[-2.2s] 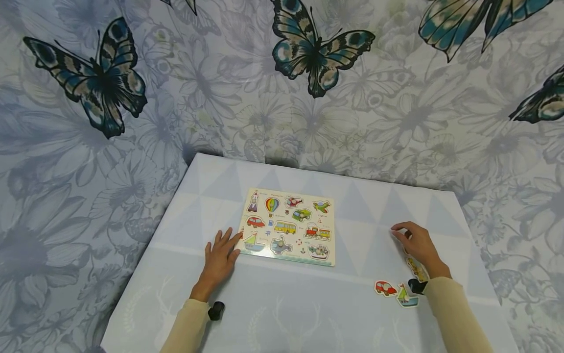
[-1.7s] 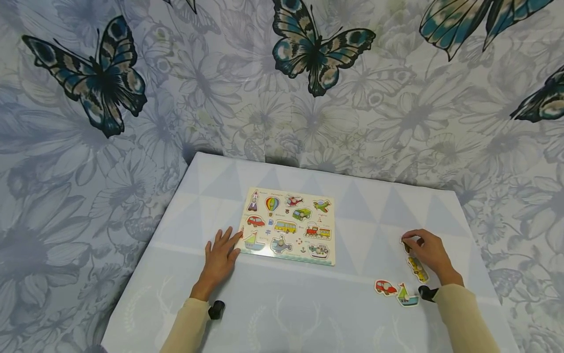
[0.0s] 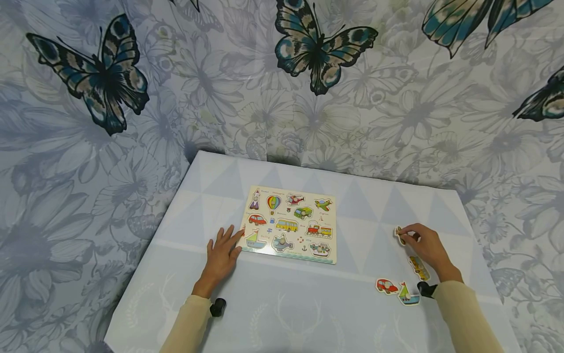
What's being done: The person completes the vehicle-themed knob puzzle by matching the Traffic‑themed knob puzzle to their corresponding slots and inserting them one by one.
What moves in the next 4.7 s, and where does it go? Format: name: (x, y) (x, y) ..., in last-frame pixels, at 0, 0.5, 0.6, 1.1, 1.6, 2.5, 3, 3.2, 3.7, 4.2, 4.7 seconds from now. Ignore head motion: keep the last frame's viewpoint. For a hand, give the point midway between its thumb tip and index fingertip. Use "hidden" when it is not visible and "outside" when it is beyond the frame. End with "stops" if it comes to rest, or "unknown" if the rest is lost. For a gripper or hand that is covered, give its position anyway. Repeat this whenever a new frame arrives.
green and yellow airplane puzzle piece: (400, 235) (388, 226) (384, 223) (366, 215) (350, 209) (329, 203) (322, 203) stops
right hand: (404, 236) (389, 227) (386, 225) (367, 217) (350, 212) (328, 205) (321, 204) stops

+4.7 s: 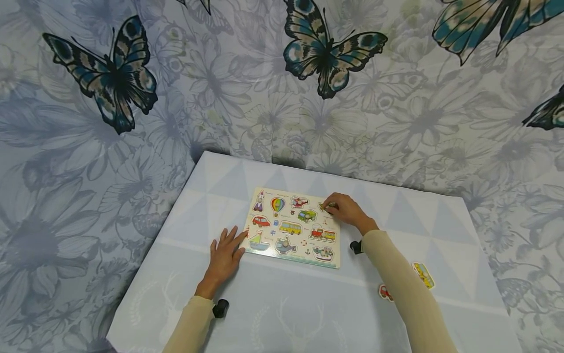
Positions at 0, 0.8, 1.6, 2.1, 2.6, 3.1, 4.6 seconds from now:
yellow bus puzzle piece: (424, 275) (424, 275) (424, 275) (424, 275) (424, 275) (425, 274) (414, 266)
right hand: (326, 209) (348, 212) (374, 231) (393, 247) (416, 265) (424, 275) (416, 269)

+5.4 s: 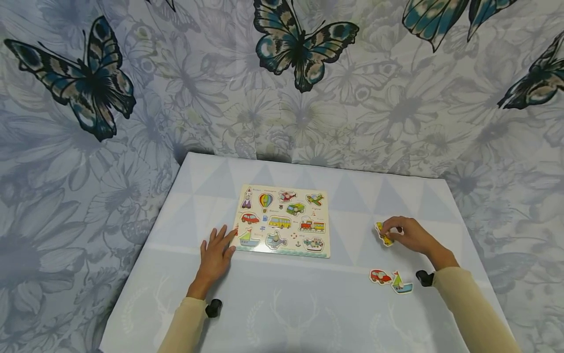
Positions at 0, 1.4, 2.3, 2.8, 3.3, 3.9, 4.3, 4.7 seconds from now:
yellow bus puzzle piece: (384, 233) (315, 220) (282, 224) stops
right hand: (385, 237) (314, 221) (283, 224) (278, 223) (279, 224) (303, 223) (334, 235) (357, 245)

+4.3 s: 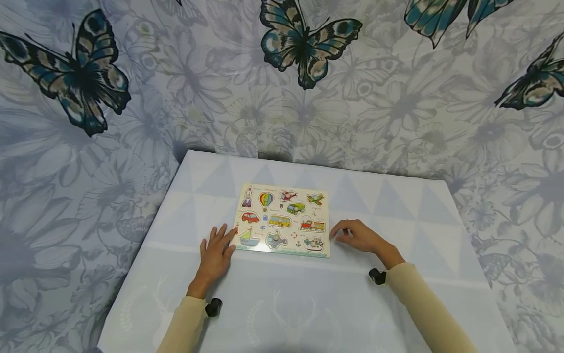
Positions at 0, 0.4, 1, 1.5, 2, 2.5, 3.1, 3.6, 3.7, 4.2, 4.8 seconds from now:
red car puzzle piece: (380, 279) (380, 279) (380, 279) (382, 277) (382, 277) (381, 278) (374, 271) (358, 254) (353, 250) (332, 234) (309, 224)
right hand: (333, 239) (357, 251) (377, 269) (382, 277) (382, 281) (381, 283) (377, 275) (360, 258) (354, 253) (333, 237) (309, 227)

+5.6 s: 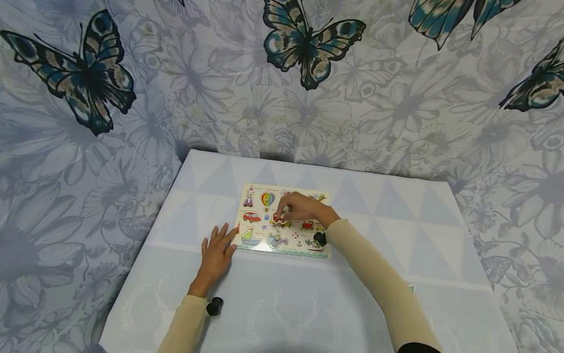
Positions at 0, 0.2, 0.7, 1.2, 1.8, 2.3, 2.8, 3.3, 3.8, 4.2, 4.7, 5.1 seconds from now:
red car puzzle piece: (280, 219) (272, 217) (253, 217) stops
right hand: (279, 220) (269, 218) (253, 215) (247, 218) (246, 219) (246, 218) (266, 210) (293, 208) (321, 214) (346, 223) (364, 241) (377, 261)

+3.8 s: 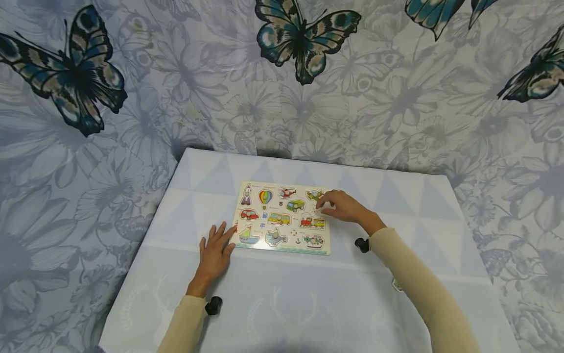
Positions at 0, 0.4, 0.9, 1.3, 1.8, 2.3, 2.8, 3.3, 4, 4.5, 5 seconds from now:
sailboat puzzle piece: (397, 283) (397, 283) (397, 283) (397, 283) (397, 283) (404, 281) (402, 280) (397, 274) (379, 257) (361, 248) (344, 242)
right hand: (319, 211) (345, 220) (363, 237) (375, 257) (393, 273) (402, 280) (402, 287) (398, 280) (381, 262) (360, 252) (341, 245)

